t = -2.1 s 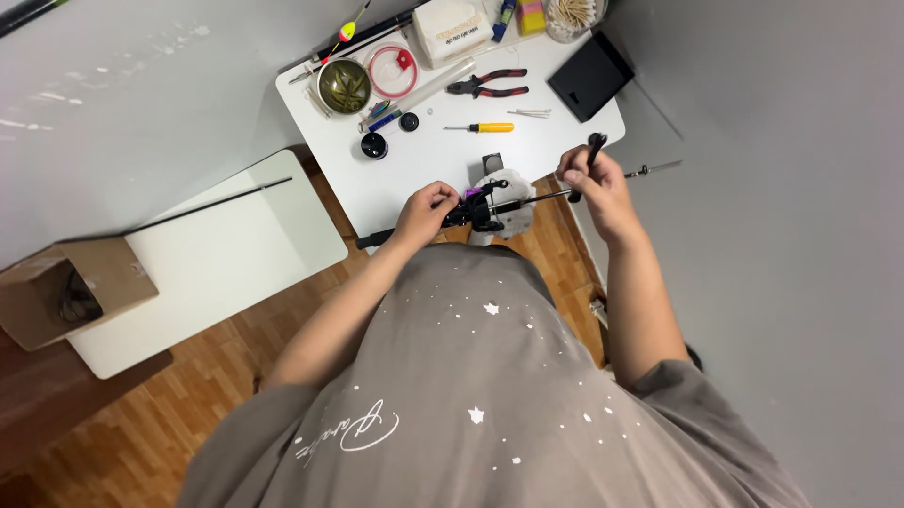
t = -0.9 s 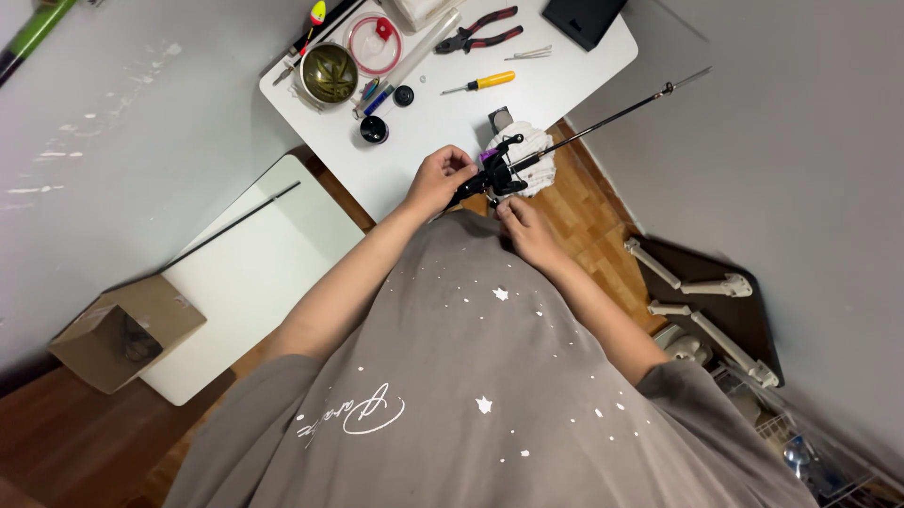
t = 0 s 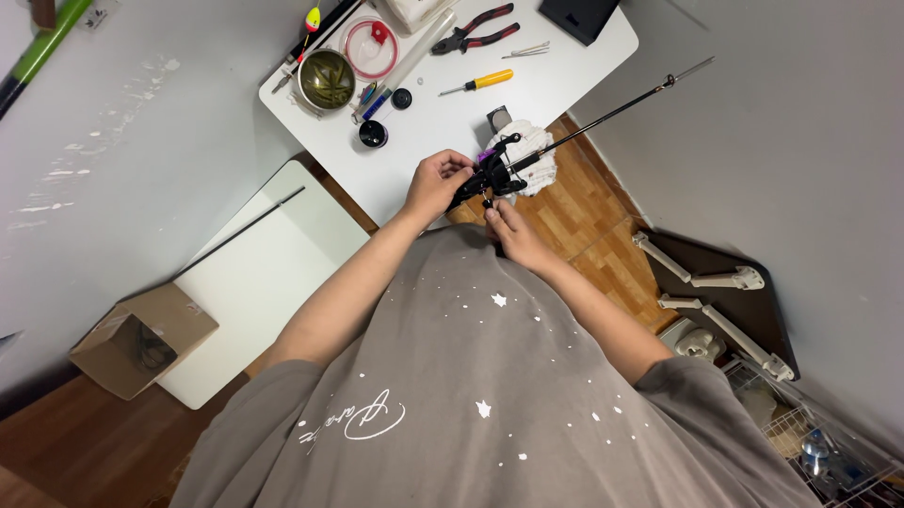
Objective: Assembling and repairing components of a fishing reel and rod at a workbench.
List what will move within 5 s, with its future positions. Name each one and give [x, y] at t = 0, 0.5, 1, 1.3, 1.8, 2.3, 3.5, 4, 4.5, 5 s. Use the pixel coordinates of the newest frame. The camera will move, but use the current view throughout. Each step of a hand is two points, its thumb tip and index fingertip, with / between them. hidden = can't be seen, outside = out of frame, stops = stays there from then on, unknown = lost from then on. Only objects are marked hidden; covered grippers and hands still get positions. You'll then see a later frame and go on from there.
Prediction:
black and purple spinning reel: [496, 172] [498, 175] [499, 179] [502, 180] [501, 182] [501, 183] [506, 192] stops
left hand: [470, 171]/[472, 168] [475, 173]/[471, 172] [475, 177]/[476, 174] [475, 177]/[474, 176] [476, 172]/[473, 163] [472, 180]/[476, 173] [481, 188]/[481, 167] [485, 188]/[483, 170] [483, 184]/[485, 182] [485, 185]/[487, 184]

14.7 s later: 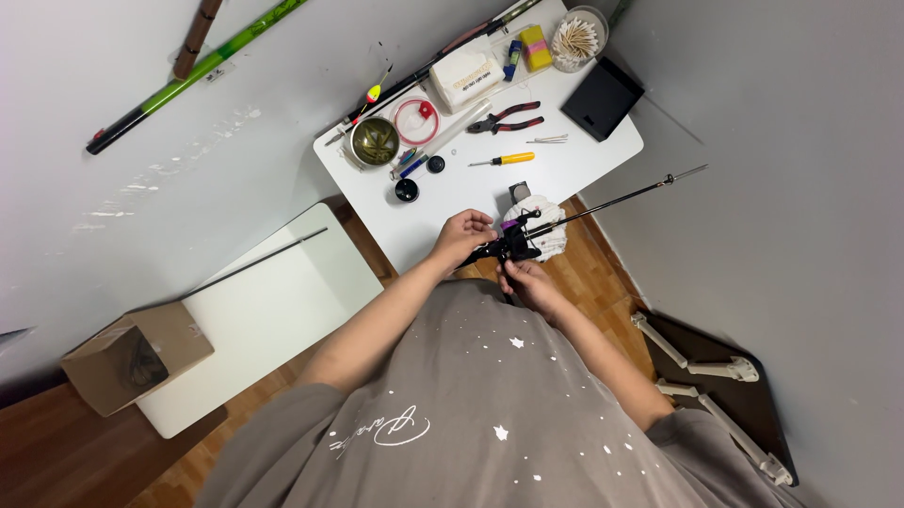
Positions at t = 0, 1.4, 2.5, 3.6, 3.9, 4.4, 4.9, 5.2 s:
left hand: [494, 234]/[491, 222] [490, 230]/[489, 212] [493, 227]/[491, 228] [492, 224]/[489, 227] [490, 222]/[489, 221] [483, 213]/[486, 212] [488, 226]/[491, 221] [492, 225]/[492, 223]

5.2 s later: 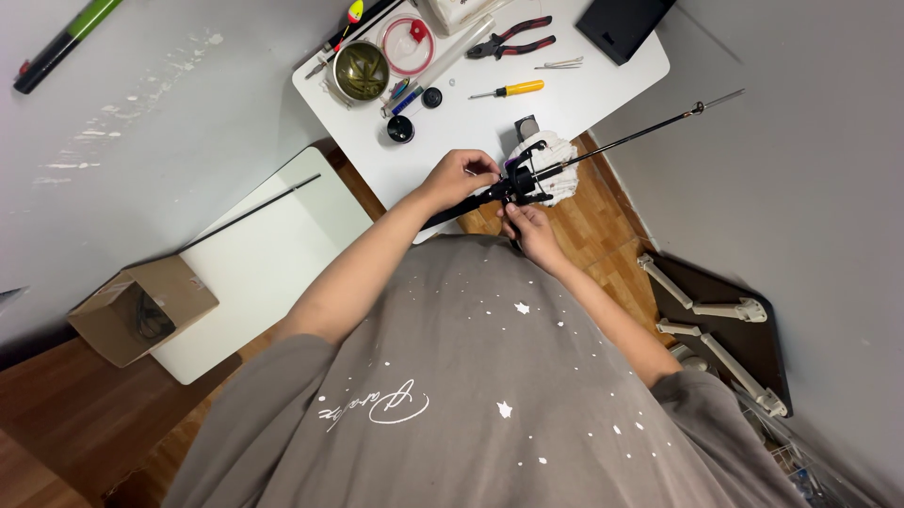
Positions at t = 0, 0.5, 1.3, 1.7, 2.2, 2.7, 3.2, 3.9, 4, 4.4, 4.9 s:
black and purple spinning reel: [518, 179] [520, 178] [524, 177] [525, 179] [526, 173] [520, 170] [528, 169] [539, 172] stops
left hand: [496, 178]/[496, 176] [490, 177]/[495, 173] [495, 178]/[503, 166] [500, 177]/[503, 172] [499, 171]/[503, 164] [497, 162]/[492, 161] [502, 165]/[506, 159] [515, 161]/[519, 162] [512, 165]/[518, 162] stops
right hand: [510, 205]/[498, 218] [511, 204]/[499, 217] [518, 202]/[507, 213] [521, 209]/[506, 213] [531, 224]/[522, 216] [534, 207]/[522, 200] [543, 201]/[528, 196] [541, 209]/[533, 200] [542, 208]/[533, 199] [542, 207]/[533, 196] [548, 203]/[540, 185]

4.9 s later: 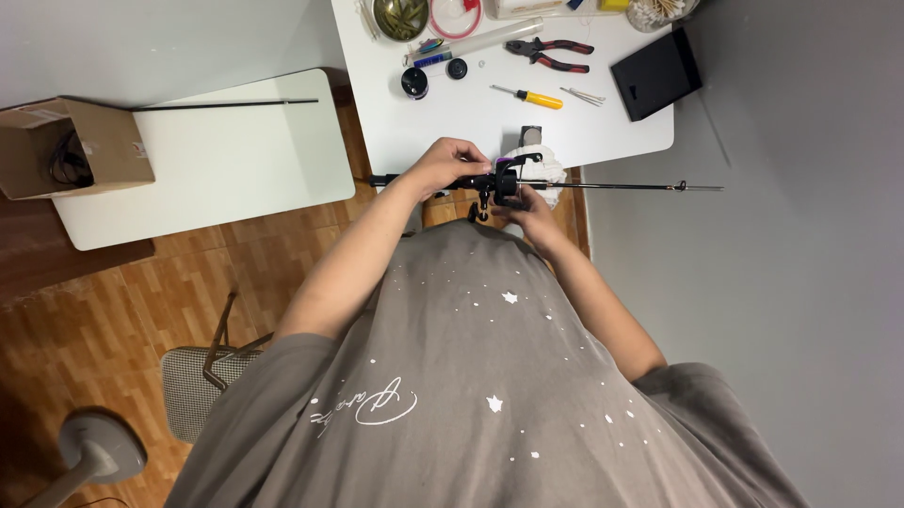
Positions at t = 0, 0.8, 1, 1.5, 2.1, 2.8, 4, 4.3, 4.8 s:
black reel crank handle: [479, 210] [479, 210] [479, 210] [472, 204] [464, 216] [417, 211] [378, 192] [374, 196] [461, 174]
black and purple spinning reel: [503, 182] [493, 177] [492, 179] [492, 182] [491, 187] [484, 188] [496, 199] stops
thin cotton swab: [583, 96] [583, 96] [583, 96] [583, 96] [583, 96] [583, 96] [561, 109] [558, 108] [559, 97]
left hand: [487, 169]/[486, 167] [469, 160]/[470, 146] [464, 162]/[466, 151] [467, 206]/[467, 203] [474, 220]/[467, 221] [424, 224]/[432, 216] [393, 204]/[390, 197] [388, 209]/[389, 191] [478, 174]/[472, 159]
right hand: [504, 211]/[503, 191] [477, 154]/[483, 150] [473, 158]/[485, 155] [474, 163]/[472, 158] [474, 165]/[462, 163] [464, 168]/[454, 166] [569, 113]/[568, 99] [567, 113]/[567, 106] [566, 95]/[562, 91]

